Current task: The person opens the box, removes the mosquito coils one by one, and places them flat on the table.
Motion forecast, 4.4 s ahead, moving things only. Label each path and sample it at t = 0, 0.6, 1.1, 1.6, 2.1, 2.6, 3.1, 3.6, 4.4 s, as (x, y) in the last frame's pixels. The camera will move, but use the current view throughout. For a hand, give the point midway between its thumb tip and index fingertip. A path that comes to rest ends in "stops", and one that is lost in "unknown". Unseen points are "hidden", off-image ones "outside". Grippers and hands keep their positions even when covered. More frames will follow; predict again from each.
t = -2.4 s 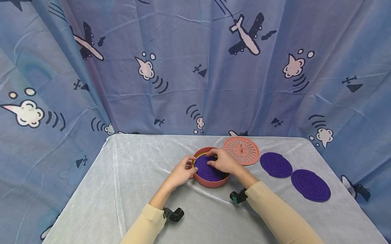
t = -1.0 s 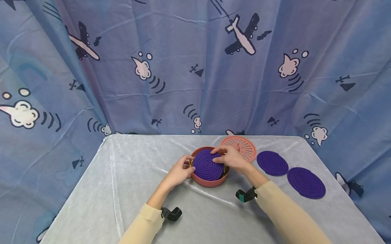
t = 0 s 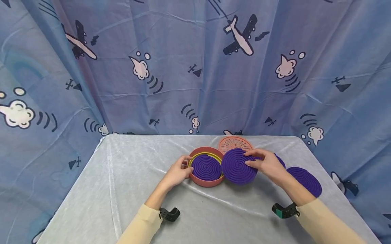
purple spiral mosquito coil: (239, 166) (264, 181) (271, 189) stops
right hand: (251, 157) (275, 173) (283, 182) (290, 185) (273, 176) (246, 164) (231, 160) stops

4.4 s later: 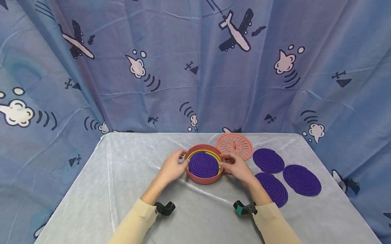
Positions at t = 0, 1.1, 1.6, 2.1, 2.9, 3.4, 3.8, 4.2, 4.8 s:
purple spiral mosquito coil: (203, 165) (203, 165) (206, 165) (207, 164) (201, 156) (188, 151) (170, 152) (148, 154) (134, 161)
left hand: (196, 156) (212, 153) (212, 154) (212, 155) (205, 147) (192, 143) (173, 142) (150, 146) (135, 156)

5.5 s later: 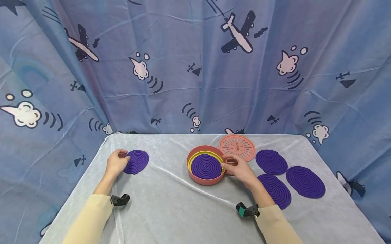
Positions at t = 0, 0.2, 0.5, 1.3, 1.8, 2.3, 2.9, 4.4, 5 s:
purple spiral mosquito coil: (206, 167) (206, 167) (206, 167) (206, 167) (206, 167) (206, 167) (207, 166) (202, 155) (182, 149)
left hand: (136, 154) (143, 151) (161, 150) (196, 151) (208, 150) (214, 154) (215, 153) (209, 146) (188, 139)

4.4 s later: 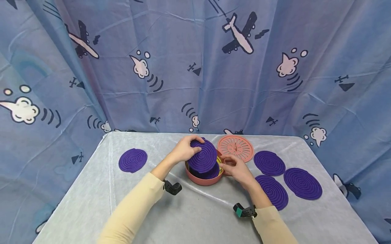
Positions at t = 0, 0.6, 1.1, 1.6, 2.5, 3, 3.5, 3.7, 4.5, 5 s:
purple spiral mosquito coil: (202, 155) (182, 148) (167, 150) (166, 161) stops
left hand: (209, 146) (188, 138) (172, 141) (171, 153) (168, 145) (185, 143) (201, 145) (208, 147) (213, 153) (214, 152)

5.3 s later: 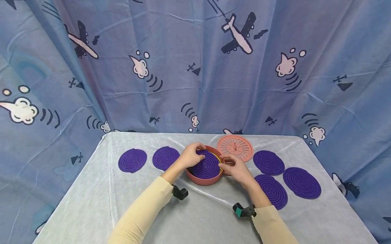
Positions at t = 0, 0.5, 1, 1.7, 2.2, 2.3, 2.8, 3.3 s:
purple spiral mosquito coil: (205, 165) (205, 165) (205, 164) (192, 158) (173, 164) (168, 165) (149, 175) (145, 182)
left hand: (212, 153) (213, 157) (213, 157) (199, 151) (179, 157) (174, 158) (155, 167) (148, 172)

